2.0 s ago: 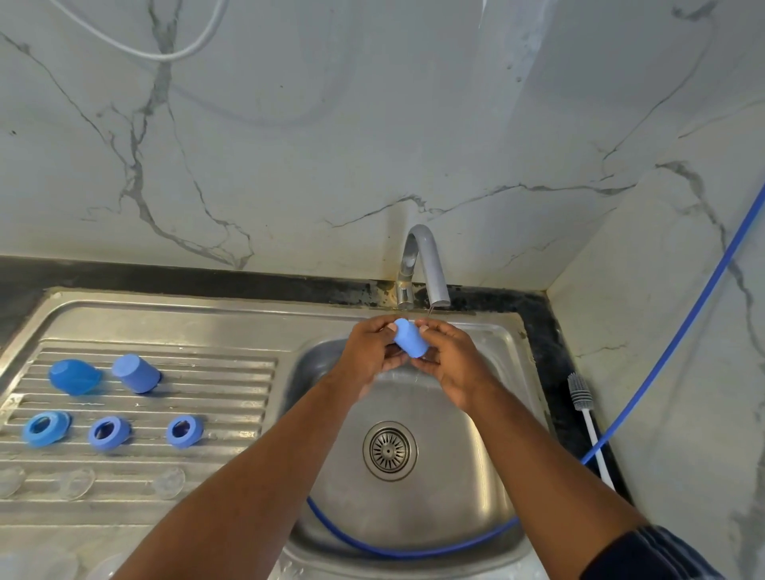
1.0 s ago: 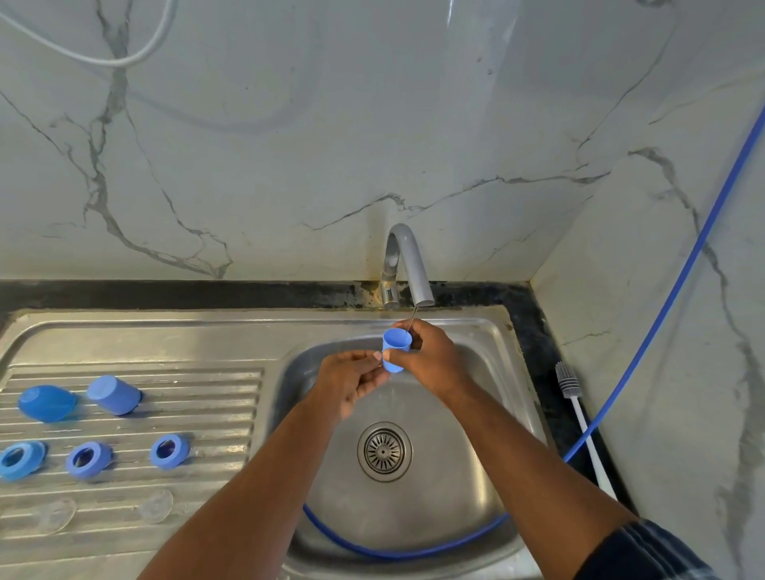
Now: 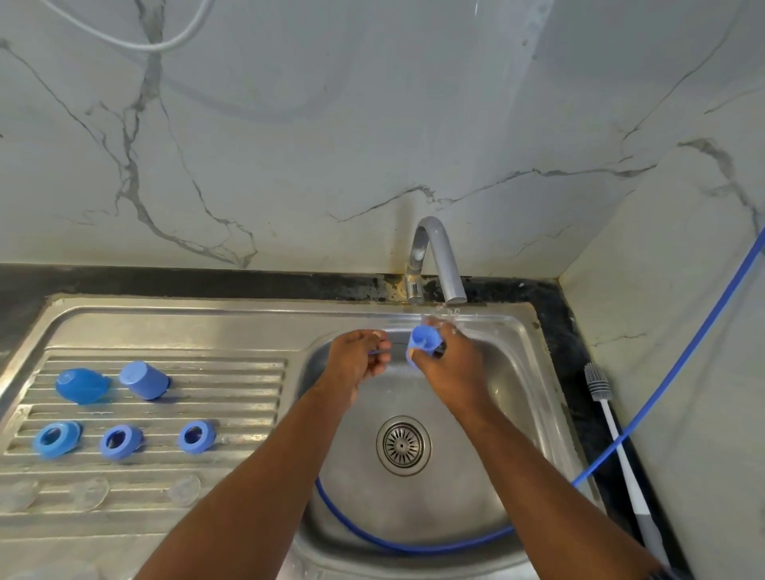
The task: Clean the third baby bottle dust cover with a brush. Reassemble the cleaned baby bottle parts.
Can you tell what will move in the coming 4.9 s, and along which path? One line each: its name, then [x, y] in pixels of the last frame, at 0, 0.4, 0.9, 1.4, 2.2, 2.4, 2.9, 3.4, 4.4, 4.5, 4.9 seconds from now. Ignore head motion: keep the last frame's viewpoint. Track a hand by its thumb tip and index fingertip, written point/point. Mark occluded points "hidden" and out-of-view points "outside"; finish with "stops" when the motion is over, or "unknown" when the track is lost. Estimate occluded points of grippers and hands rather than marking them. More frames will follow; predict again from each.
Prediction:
light blue bottle dust cover: [423, 343] [440, 325] [438, 333] [429, 338] [430, 373] [432, 405] [421, 428] [296, 401] [211, 370] stops
left hand: [377, 338]/[385, 339] [384, 325]/[389, 324] [386, 331]/[390, 325] [384, 310]/[395, 303] [418, 309]/[415, 318] [414, 371]/[430, 385] [398, 429]/[406, 424] [254, 419]/[268, 411] [151, 395]/[163, 396] [150, 403]/[163, 407] [117, 445]/[131, 452]
right hand: [414, 346]/[424, 321] [423, 339]/[432, 317] [421, 346]/[431, 323] [421, 349]/[424, 321] [424, 364]/[430, 350] [421, 389]/[433, 387] [420, 427]/[420, 424] [309, 417]/[296, 392] [221, 391]/[225, 359] [215, 398]/[222, 363] [220, 448]/[213, 425]

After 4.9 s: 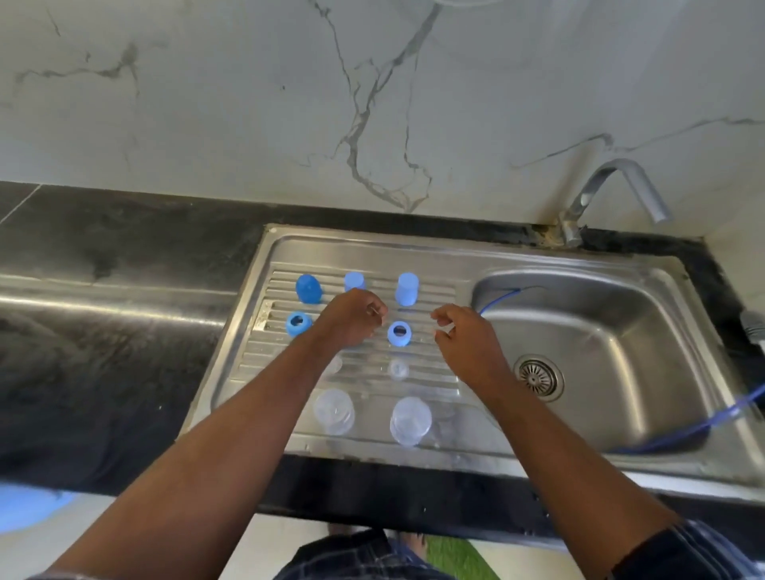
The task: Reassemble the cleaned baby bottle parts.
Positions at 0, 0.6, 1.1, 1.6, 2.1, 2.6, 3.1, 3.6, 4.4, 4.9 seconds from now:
periwinkle bottle collar ring: [399, 334] [399, 334] [401, 333] [429, 311] [444, 307] [454, 298] [455, 296] [462, 315] [471, 368] [459, 390]
clear silicone nipple: [398, 368] [398, 368] [414, 357] [457, 322] [450, 311] [441, 299] [438, 293] [442, 312] [477, 357] [486, 396]
left hand: [370, 321]/[379, 328] [340, 315]/[361, 309] [394, 332]/[404, 311] [428, 300]/[433, 305] [445, 302]/[441, 291] [445, 299]/[446, 295] [434, 286]/[437, 292] [427, 281]/[436, 294] [447, 362]/[434, 355] [415, 436]/[430, 405]
right hand: [441, 334]/[433, 317] [394, 346]/[384, 343] [412, 358]/[414, 351] [444, 329]/[457, 314] [458, 304]/[462, 283] [444, 305]/[466, 269] [429, 301]/[441, 283] [440, 331]/[454, 299] [466, 368]/[468, 351] [470, 383]/[473, 391]

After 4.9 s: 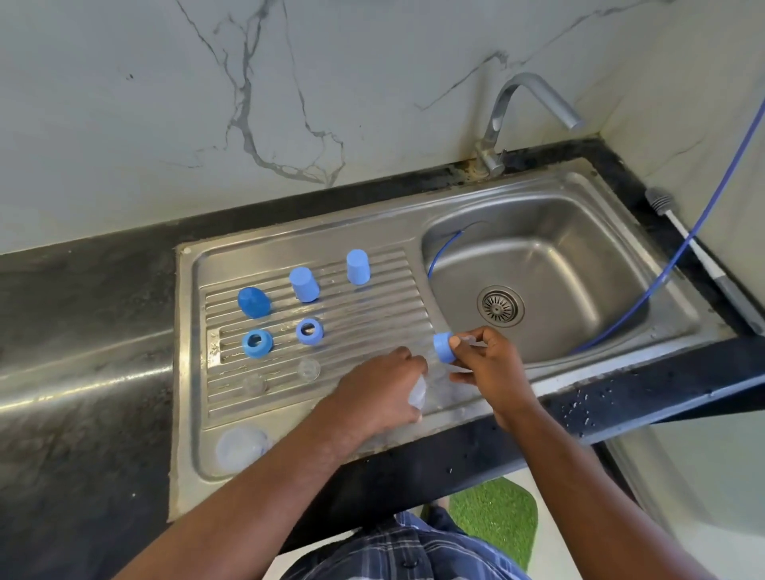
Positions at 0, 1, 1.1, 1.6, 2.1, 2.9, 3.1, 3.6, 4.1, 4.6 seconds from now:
light blue bottle dust cover: [357, 267] [357, 267] [357, 267] [357, 267] [357, 267] [357, 267] [357, 267] [356, 260] [340, 218] [343, 185]
periwinkle bottle collar ring: [443, 348] [383, 302] [386, 296] [399, 285] [421, 292] [405, 286] [371, 276] [317, 255] [326, 238] [333, 211]
clear silicone nipple: [470, 344] hidden hidden hidden hidden [427, 282] [388, 263] [326, 238] hidden hidden
clear baby bottle body: [415, 392] [336, 299] [338, 296] [351, 291] [374, 300] [365, 297] [351, 296] [311, 288] [316, 272] [322, 232]
left hand: [420, 410]/[423, 374] [347, 286]/[337, 270] [348, 281]/[341, 269] [357, 271]/[356, 267] [387, 285]/[378, 279] [375, 284]/[362, 282] [374, 310]/[359, 288] [323, 265]/[313, 261] [331, 238]/[326, 243] [343, 225]/[320, 211]
right hand: [453, 339]/[457, 345] [381, 265]/[387, 323] [391, 249]/[389, 311] [398, 276]/[406, 287] [414, 273]/[427, 313] [406, 304]/[396, 281] [378, 287]/[369, 270] [356, 266]/[351, 245] [350, 214]/[343, 202] [339, 194]/[343, 181]

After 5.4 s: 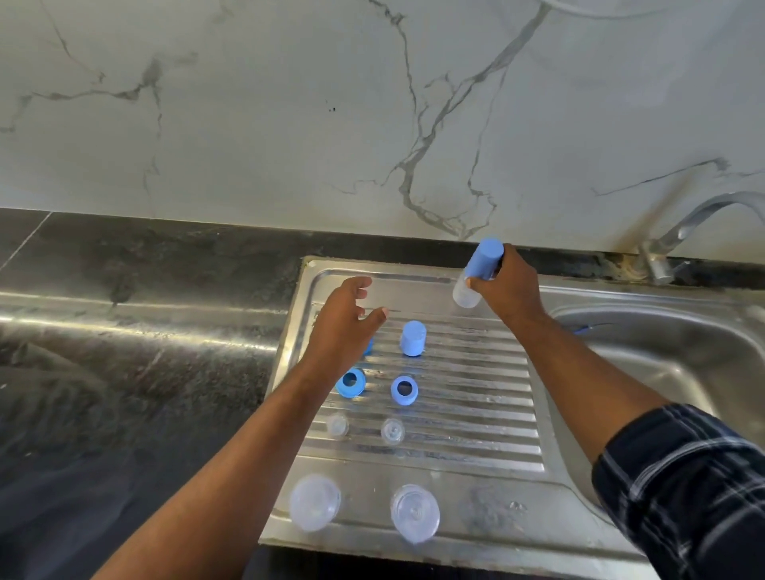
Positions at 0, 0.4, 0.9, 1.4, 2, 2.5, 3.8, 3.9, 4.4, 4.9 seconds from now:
periwinkle bottle collar ring: [404, 390] [404, 390] [404, 390] [404, 390] [424, 385] [449, 399] [458, 425] [470, 433] [447, 407] [443, 417]
clear silicone nipple: [393, 431] [393, 431] [393, 431] [395, 431] [477, 417] hidden [438, 402] [449, 407] [450, 398] [453, 401]
left hand: [384, 306]/[367, 279] [392, 311]/[374, 282] [408, 308]/[403, 281] [418, 340]/[423, 336] [423, 394]/[427, 376] [444, 408]/[453, 370] [435, 391]/[441, 403] [440, 397]/[445, 409] [444, 391]/[446, 388] [441, 395]/[443, 393]
right hand: [469, 282]/[491, 256] [466, 285]/[487, 260] [487, 305]/[499, 284] [404, 433]/[389, 424] [474, 418]/[469, 405] [467, 405]/[478, 364] [439, 431]/[452, 400] [449, 436]/[459, 411] [458, 417]/[461, 378] [460, 411]/[463, 414]

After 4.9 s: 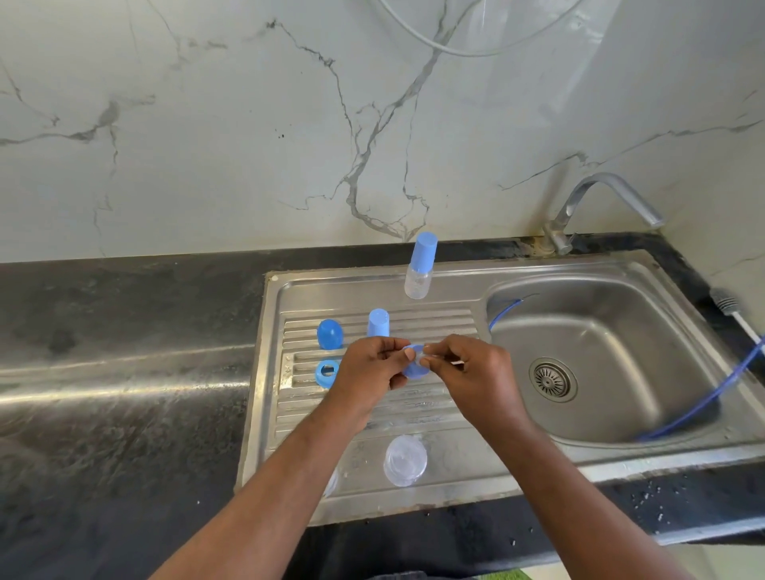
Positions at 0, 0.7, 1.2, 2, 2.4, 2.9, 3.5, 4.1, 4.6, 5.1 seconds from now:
light blue bottle dust cover: [378, 323] [378, 323] [378, 323] [378, 323] [378, 323] [378, 323] [378, 323] [385, 328] [424, 292] [414, 325]
periwinkle bottle collar ring: [415, 361] [431, 386] [444, 418] [442, 368] [427, 345] [423, 348] [405, 346] [357, 329] [375, 325] [393, 340]
clear silicone nipple: [421, 355] [452, 384] [466, 418] [466, 368] [453, 341] [447, 342] [425, 339] [367, 315] [388, 309] hidden
clear baby bottle body: [405, 460] [405, 460] [410, 451] [396, 367] [383, 355] [380, 356] [378, 363] [340, 349] [348, 344] [368, 352]
left hand: [411, 350]/[412, 351] [413, 369]/[406, 372] [412, 481]/[419, 436] [413, 362]/[399, 347] [392, 342]/[386, 333] [390, 338]/[386, 337] [397, 393]/[381, 346] [365, 354]/[352, 344] [370, 342]/[365, 316] [390, 358]/[386, 323]
right hand: [428, 359]/[430, 359] [434, 405]/[429, 374] [446, 436]/[443, 403] [442, 381]/[441, 357] [465, 314]/[447, 318] [422, 374]/[418, 324] [404, 370]/[400, 341] [388, 339]/[380, 318] [444, 294]/[436, 280] [428, 316]/[417, 313]

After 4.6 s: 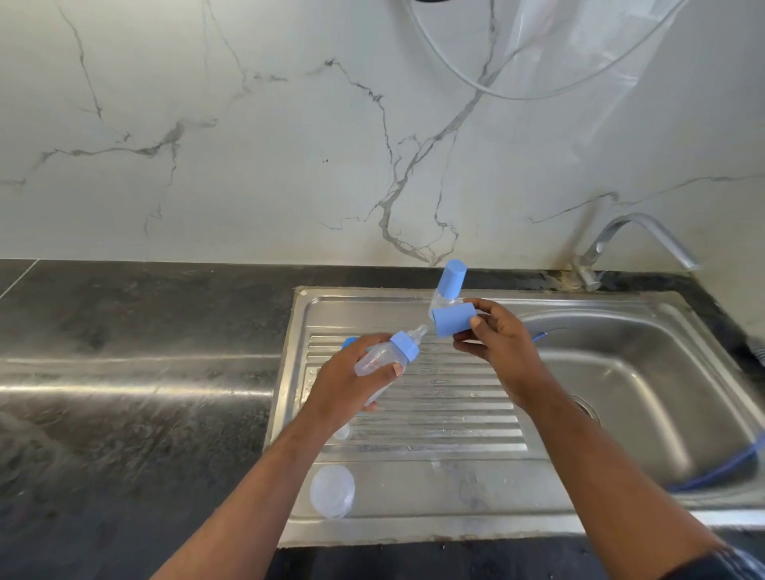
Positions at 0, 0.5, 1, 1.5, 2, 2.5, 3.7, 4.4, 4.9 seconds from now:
light blue bottle dust cover: [453, 318] [443, 349] [429, 320] [408, 273] [404, 277] stops
periwinkle bottle collar ring: [405, 347] [422, 363] [415, 338] [404, 288] [400, 292] stops
cyan bottle collar ring: [349, 389] [349, 389] [349, 389] [349, 389] [349, 389] [349, 389] [410, 381] [380, 383] [345, 381]
clear silicone nipple: [342, 431] [342, 431] [342, 431] [342, 431] [342, 431] [342, 431] [425, 378] [378, 381] [343, 383]
clear baby bottle body: [377, 364] [395, 373] [396, 357] [399, 306] stops
left hand: [399, 363]/[396, 337] [418, 381]/[416, 346] [413, 369]/[401, 335] [372, 362]/[355, 331] [337, 383]/[344, 349] [314, 382]/[330, 354] [410, 389]/[402, 366] [380, 378]/[388, 365] [349, 384]/[344, 379]
right hand: [473, 322]/[465, 308] [457, 342]/[446, 339] [418, 334]/[418, 328] [400, 286]/[416, 282] [396, 294]/[414, 289] [355, 410]/[345, 395] [427, 377]/[432, 350] [394, 380]/[390, 367] [351, 396]/[364, 360]

